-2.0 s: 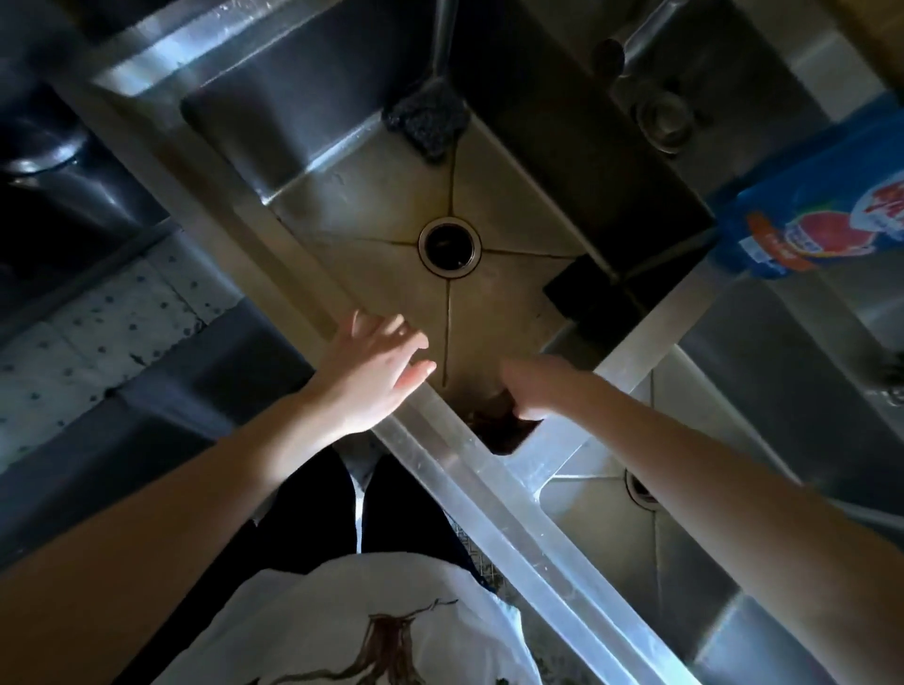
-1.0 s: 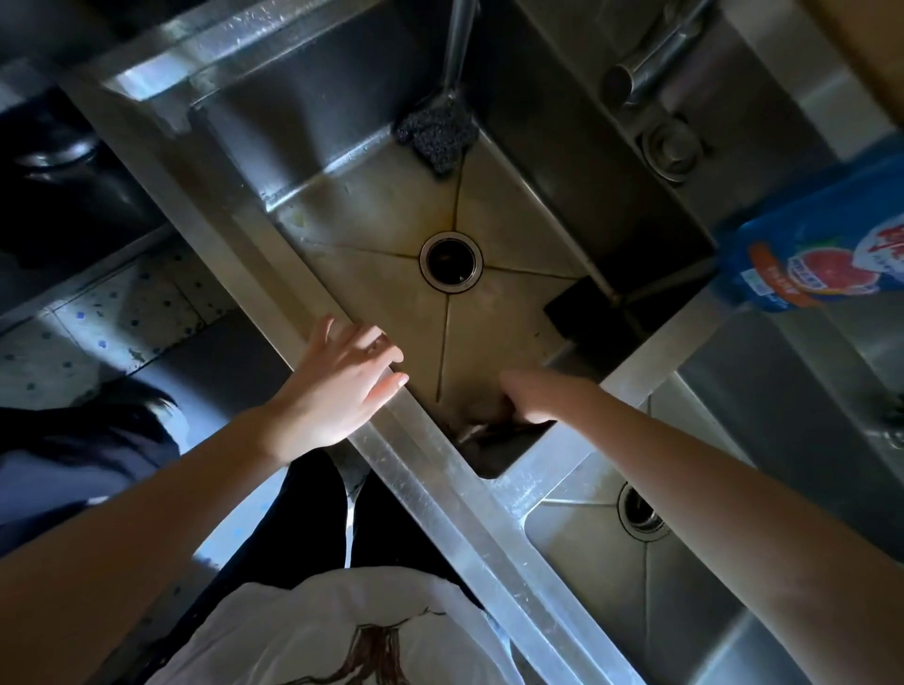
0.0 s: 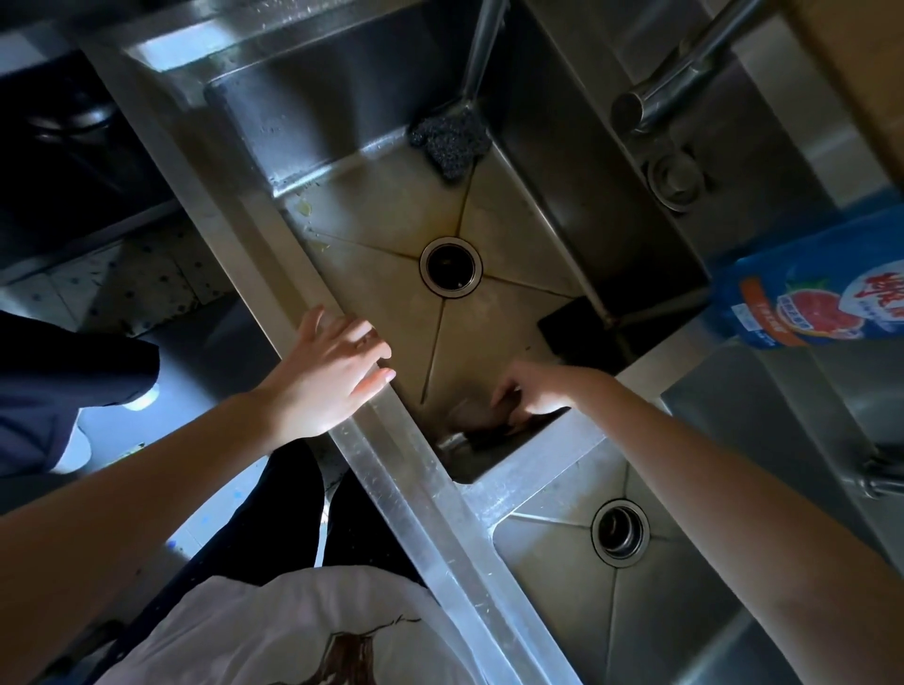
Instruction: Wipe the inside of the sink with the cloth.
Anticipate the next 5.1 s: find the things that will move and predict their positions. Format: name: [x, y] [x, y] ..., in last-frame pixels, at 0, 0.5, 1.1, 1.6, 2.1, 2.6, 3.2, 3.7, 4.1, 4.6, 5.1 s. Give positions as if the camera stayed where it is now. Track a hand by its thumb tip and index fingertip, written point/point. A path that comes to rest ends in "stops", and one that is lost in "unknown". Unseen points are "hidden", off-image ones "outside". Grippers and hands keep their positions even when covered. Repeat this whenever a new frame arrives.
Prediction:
brown cloth: [483, 418] [537, 378] [452, 428] [435, 424] [338, 273] [403, 378] [344, 290] [331, 270] [405, 385] [318, 251] [260, 151]
left hand: [387, 371]/[373, 362] [375, 360]/[364, 345] [349, 323]/[345, 309] [310, 224]/[316, 227] [288, 146]/[299, 160] [287, 179]/[290, 187] [250, 153]/[262, 180] [244, 133]/[241, 163] [260, 159]/[247, 182] [212, 90]/[224, 120] [211, 29]/[232, 28]
right hand: [514, 424]/[493, 408] [553, 386]/[539, 377] [476, 439]/[469, 431] [436, 424]/[427, 419] [333, 279]/[324, 279] [407, 394]/[396, 394] [337, 280]/[336, 284] [337, 287]/[327, 287] [415, 396]/[400, 397] [319, 257]/[312, 264] [260, 148]/[253, 147]

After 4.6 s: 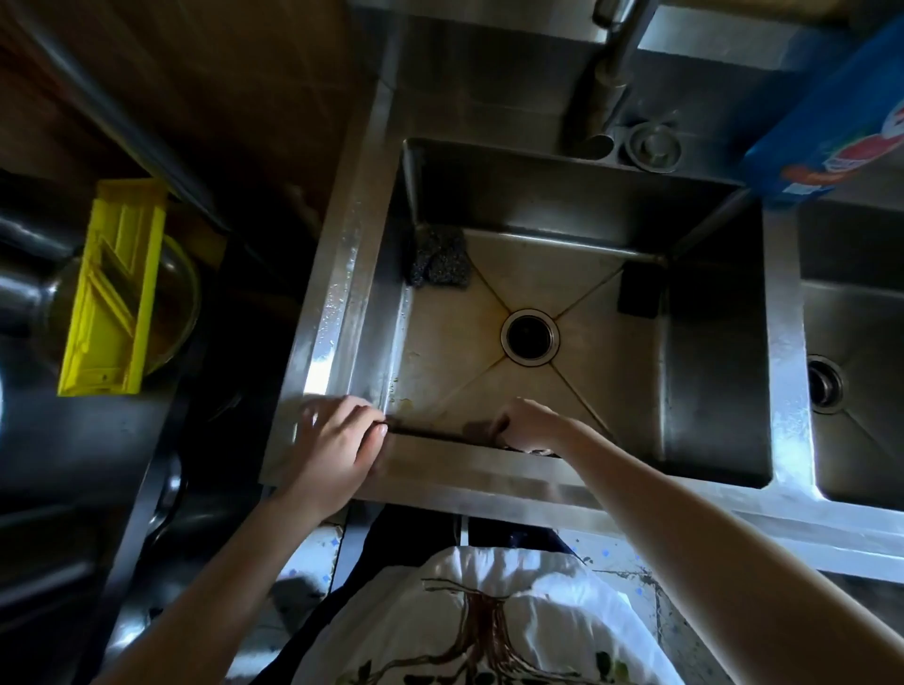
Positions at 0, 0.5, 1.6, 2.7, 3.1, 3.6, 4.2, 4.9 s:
brown cloth: [492, 434] [393, 414] [403, 250] [405, 232] [385, 344] [391, 325] [545, 222] [482, 200]
left hand: [379, 423]/[381, 427] [313, 382]/[320, 366] [339, 266]/[349, 245] [353, 241]/[362, 220] [353, 244]/[361, 224] [361, 235]/[368, 216] [452, 160]/[459, 130] [431, 150]/[471, 125]
right hand: [500, 438]/[494, 445] [392, 413]/[386, 416] [394, 252]/[397, 249] [397, 238]/[410, 235] [374, 354]/[375, 350] [392, 334]/[395, 326] [554, 224]/[555, 220] [475, 194]/[478, 190]

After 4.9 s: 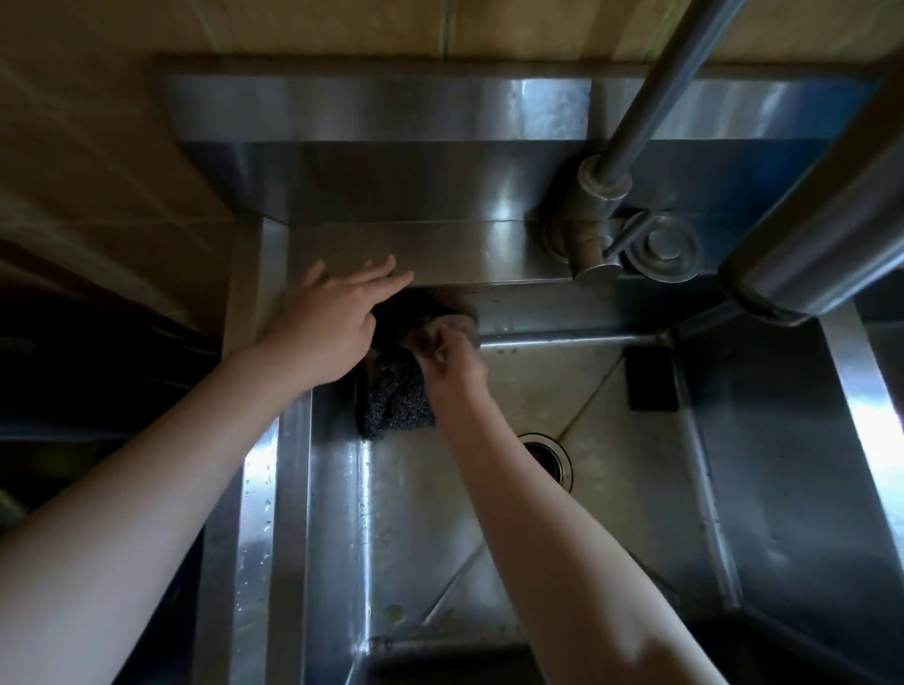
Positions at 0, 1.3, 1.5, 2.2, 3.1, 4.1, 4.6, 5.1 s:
brown cloth: [444, 335] [561, 313] [640, 305] [523, 328] [555, 348] [484, 382] [491, 367] [490, 408]
left hand: [360, 305]/[410, 258] [355, 307]/[408, 258] [368, 312]/[411, 255] [376, 314]/[410, 258] [366, 347]/[385, 284] [381, 325]/[389, 269] stops
right hand: [433, 331]/[434, 321] [572, 315]/[566, 308] [651, 307]/[644, 296] [544, 322]/[543, 317] [552, 377]/[548, 355] [506, 414]/[488, 382] [514, 395]/[498, 358] [525, 436]/[490, 399]

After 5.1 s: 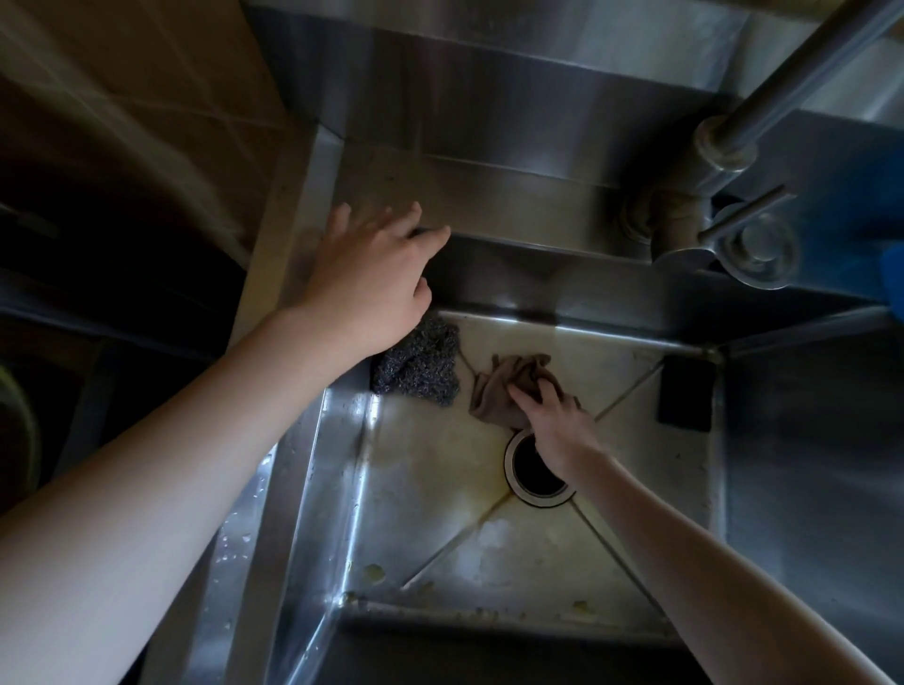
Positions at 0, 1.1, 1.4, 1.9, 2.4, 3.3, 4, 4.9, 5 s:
brown cloth: [511, 388] [568, 422] [592, 352] [542, 412] [519, 348] [369, 485] [480, 534] [443, 555] [475, 545]
left hand: [425, 269]/[447, 212] [504, 281]/[512, 242] [511, 276]/[532, 226] [452, 315]/[476, 267] [367, 361]/[386, 315] [312, 441]/[333, 392] [296, 484]/[319, 439] [291, 499]/[318, 452] [291, 499]/[318, 449]
right hand: [542, 425]/[513, 379] [599, 472]/[572, 428] [619, 377]/[606, 341] [577, 439]/[555, 411] [542, 386]/[511, 345] [402, 493]/[363, 485] [523, 555]/[470, 554] [473, 596]/[460, 592] [511, 570]/[498, 573]

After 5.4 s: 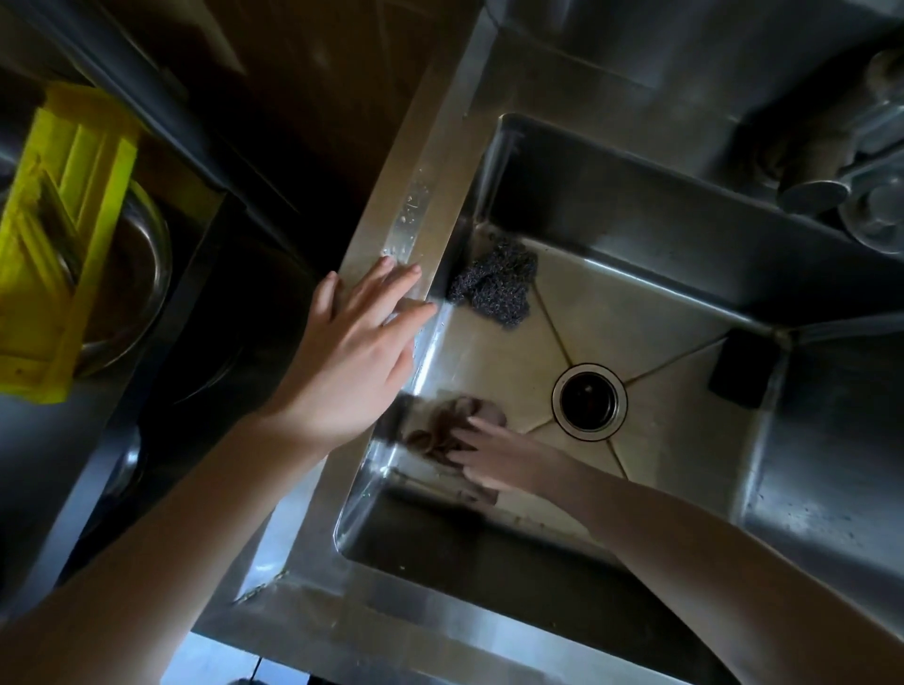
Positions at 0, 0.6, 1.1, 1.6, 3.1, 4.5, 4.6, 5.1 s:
brown cloth: [452, 438] [526, 406] [500, 386] [512, 385] [478, 462] [549, 496] [534, 493] [634, 537]
left hand: [399, 341]/[424, 306] [402, 342]/[425, 309] [400, 341]/[421, 309] [401, 342]/[422, 310] [398, 351]/[418, 312] [522, 587]/[504, 547] [529, 593]/[512, 552] [557, 611]/[533, 566]
right hand: [501, 482]/[501, 487] [562, 438]/[533, 435] [531, 409]/[492, 369] [518, 420]/[507, 380] [494, 487]/[460, 442] [584, 515]/[530, 480] [571, 516]/[519, 484] [658, 562]/[630, 548]

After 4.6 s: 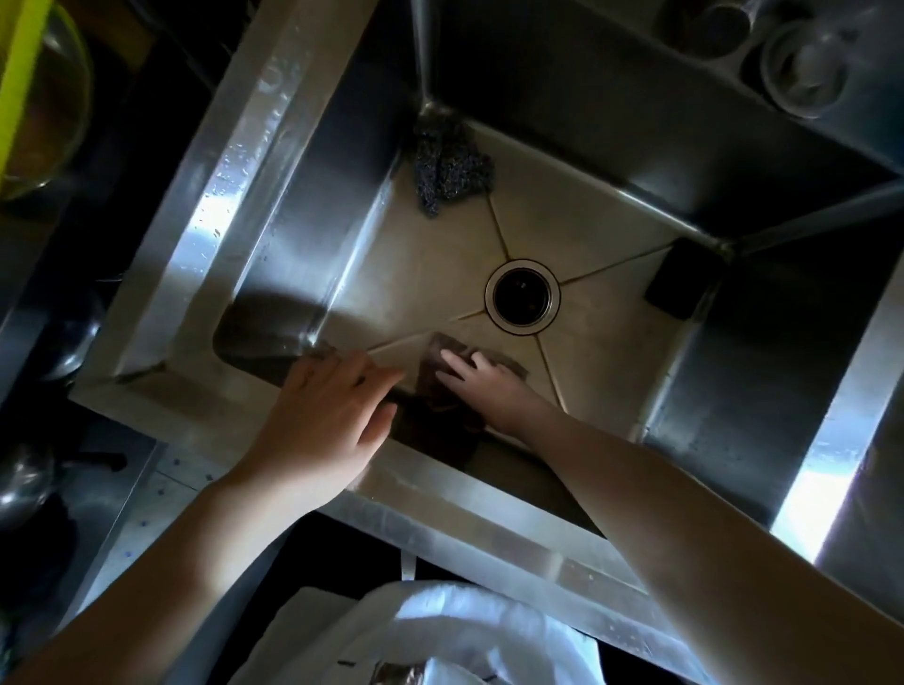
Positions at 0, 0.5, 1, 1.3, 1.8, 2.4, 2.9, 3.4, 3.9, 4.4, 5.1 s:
brown cloth: [455, 376] [544, 424] [581, 440] [591, 436] [631, 374] [618, 369] [581, 335] [632, 377] [642, 338] [618, 394] [537, 379]
left hand: [387, 407]/[391, 386] [412, 427]/[410, 401] [441, 442]/[440, 416] [487, 475]/[467, 445] [547, 519]/[531, 472] [517, 495]/[490, 456] [475, 487]/[454, 463] [466, 478]/[452, 453] [446, 474]/[434, 447] [448, 479]/[432, 452] [412, 460]/[400, 438]
right hand: [487, 400]/[441, 366] [561, 446]/[541, 436] [577, 425]/[580, 428] [557, 399]/[560, 407] [585, 360]/[628, 350] [585, 421]/[599, 363] [540, 382]/[555, 328] [594, 410]/[645, 374] [595, 354]/[641, 325] [578, 421]/[621, 385] [491, 411]/[539, 373]

